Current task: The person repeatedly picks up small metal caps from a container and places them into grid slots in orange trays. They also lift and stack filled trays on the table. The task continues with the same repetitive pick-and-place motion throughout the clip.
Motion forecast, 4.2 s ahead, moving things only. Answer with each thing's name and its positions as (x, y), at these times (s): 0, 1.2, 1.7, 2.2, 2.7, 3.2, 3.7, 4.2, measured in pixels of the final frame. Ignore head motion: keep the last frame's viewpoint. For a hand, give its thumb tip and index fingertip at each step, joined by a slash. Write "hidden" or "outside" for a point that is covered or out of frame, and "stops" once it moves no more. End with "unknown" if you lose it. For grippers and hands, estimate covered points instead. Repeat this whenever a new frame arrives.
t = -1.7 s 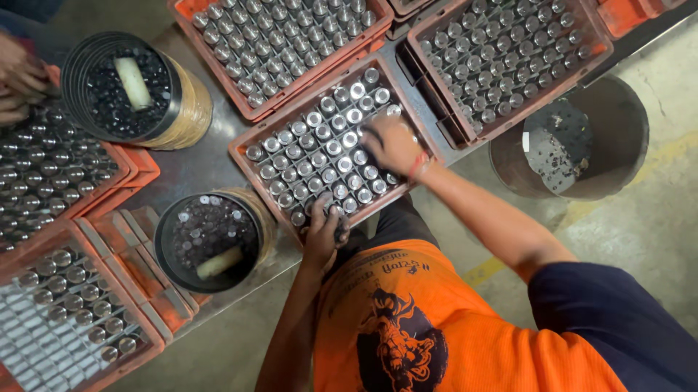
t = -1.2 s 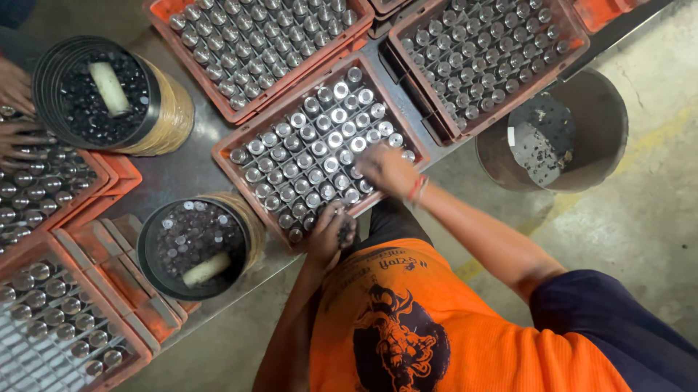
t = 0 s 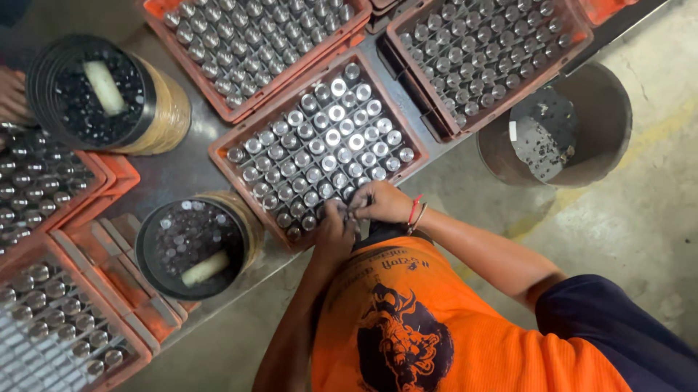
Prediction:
handful of small dark metal caps: (351, 223) (354, 232) (353, 244) (337, 232) (356, 241) hidden hidden hidden
left hand: (351, 215)/(342, 207) (350, 215)/(344, 207) (354, 235)/(359, 232) (336, 216)/(338, 213) (362, 234)/(356, 203) (337, 212)/(335, 205) (345, 190)/(347, 194) (348, 178)/(349, 181)
right hand: (354, 214)/(352, 211) (356, 230)/(350, 223) (396, 144)/(393, 137) (383, 156)/(386, 147) (362, 227)/(360, 231) (400, 161)/(407, 158) (402, 167)/(407, 162) (402, 174)/(409, 170)

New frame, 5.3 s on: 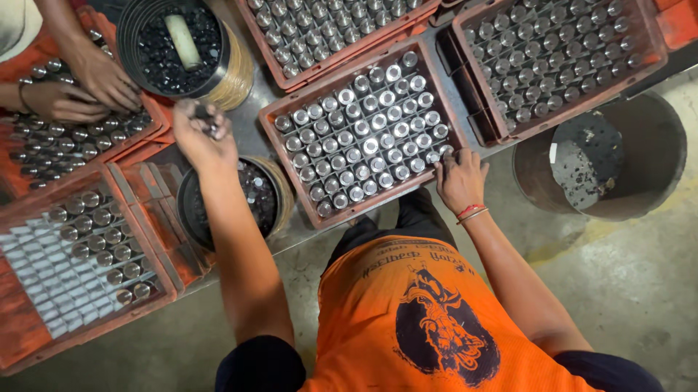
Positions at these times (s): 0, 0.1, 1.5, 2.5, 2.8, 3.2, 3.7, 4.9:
pale plastic cylinder: hidden hidden (382, 233) (305, 209) (289, 183) (275, 180) (261, 149) (283, 148)
handful of small dark metal caps: (206, 121) (212, 146) hidden hidden hidden hidden hidden hidden
left hand: (189, 103)/(193, 107) (193, 133)/(196, 128) (392, 245)/(372, 228) (121, 293)/(110, 296) (118, 292)/(109, 295) (114, 296)/(106, 297) (105, 298)/(96, 297) (104, 299)/(96, 298)
right hand: (436, 165)/(447, 159) (434, 165)/(445, 157) (401, 239)/(389, 197) (303, 213)/(295, 184) (291, 199)/(286, 181) (269, 185)/(259, 158) (261, 156)/(252, 122) (282, 156)/(280, 125)

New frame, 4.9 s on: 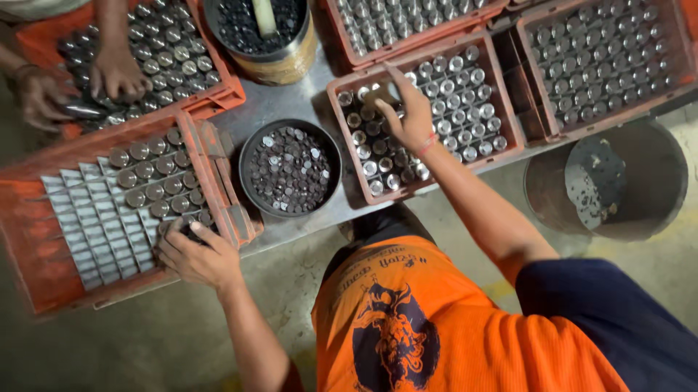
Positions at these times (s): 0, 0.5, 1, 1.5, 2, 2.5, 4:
pale plastic cylinder: (382, 97) (389, 130) (405, 155) (425, 159) (444, 142) (432, 151) (438, 139)
left hand: (194, 219)/(181, 220) (198, 219)/(187, 221) (206, 218)/(195, 222) (227, 211)/(193, 212) (245, 204)/(208, 192) (244, 199)/(204, 190) (236, 198)/(196, 192)
right hand: (379, 105)/(388, 70) (388, 132)/(395, 100) (404, 162)/(403, 133) (426, 168)/(425, 139) (443, 156)/(442, 128) (429, 163)/(429, 137) (438, 147)/(447, 115)

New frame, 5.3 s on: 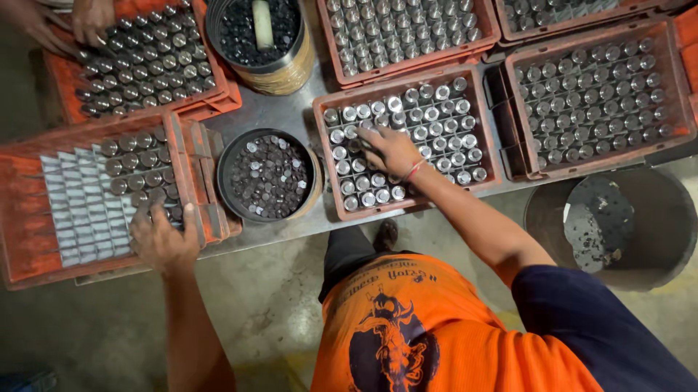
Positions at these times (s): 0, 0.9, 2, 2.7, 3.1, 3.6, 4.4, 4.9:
pale plastic cylinder: (363, 142) (398, 72) (399, 155) (406, 192) (423, 187) (434, 153) (431, 94) (402, 93)
right hand: (367, 150)/(362, 125) (382, 79)/(393, 54) (402, 151)/(414, 127) (408, 196)/(410, 185) (422, 195)/(426, 174) (428, 163)/(442, 140) (418, 107)/(434, 86) (396, 95)/(404, 64)

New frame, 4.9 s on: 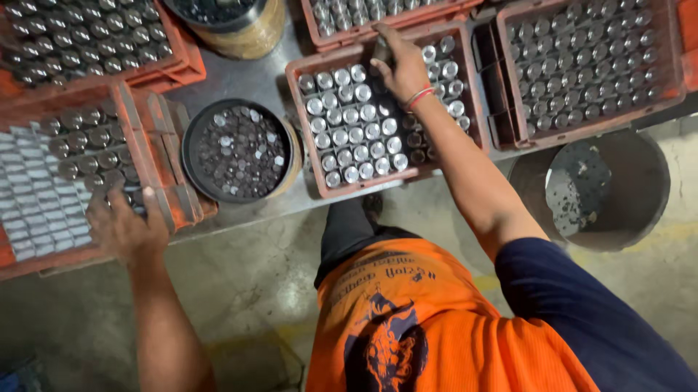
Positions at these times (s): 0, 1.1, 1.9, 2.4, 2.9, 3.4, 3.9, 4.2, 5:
pale plastic cylinder: (383, 52) (420, 90) (447, 127) (476, 136) (455, 124) (464, 77) (436, 39) (443, 14) (445, 52)
right hand: (376, 54)/(384, 18) (413, 93)/(428, 62) (437, 140)/(455, 115) (463, 144)/(489, 126) (448, 126)/(469, 102) (453, 87)/(483, 60) (431, 43)/(459, 11) (428, 26)/outside (449, 43)/(459, 20)

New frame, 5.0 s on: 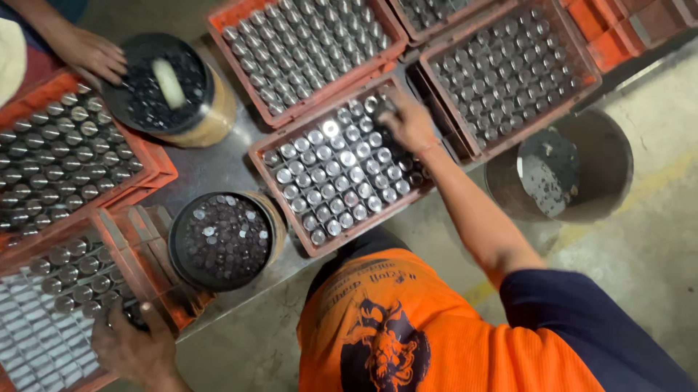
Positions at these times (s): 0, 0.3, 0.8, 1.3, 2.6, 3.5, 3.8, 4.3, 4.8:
pale plastic cylinder: (386, 110) (411, 97) (408, 145) (445, 147) (422, 141) (407, 87) (394, 79) (342, 199) (226, 218)
left hand: (148, 310)/(122, 310) (146, 309)/(122, 312) (146, 313)/(124, 312) (144, 311)/(123, 313) (145, 310)/(125, 311) (144, 306)/(115, 306) (149, 303)/(118, 306) (252, 258)/(220, 247) (247, 215)/(222, 206)
right hand: (387, 101)/(389, 84) (398, 111)/(414, 86) (404, 149)/(417, 125) (436, 157)/(459, 133) (423, 139)/(438, 116) (399, 92)/(414, 60) (382, 82)/(391, 48) (336, 201)/(341, 167) (389, 188)/(394, 167)

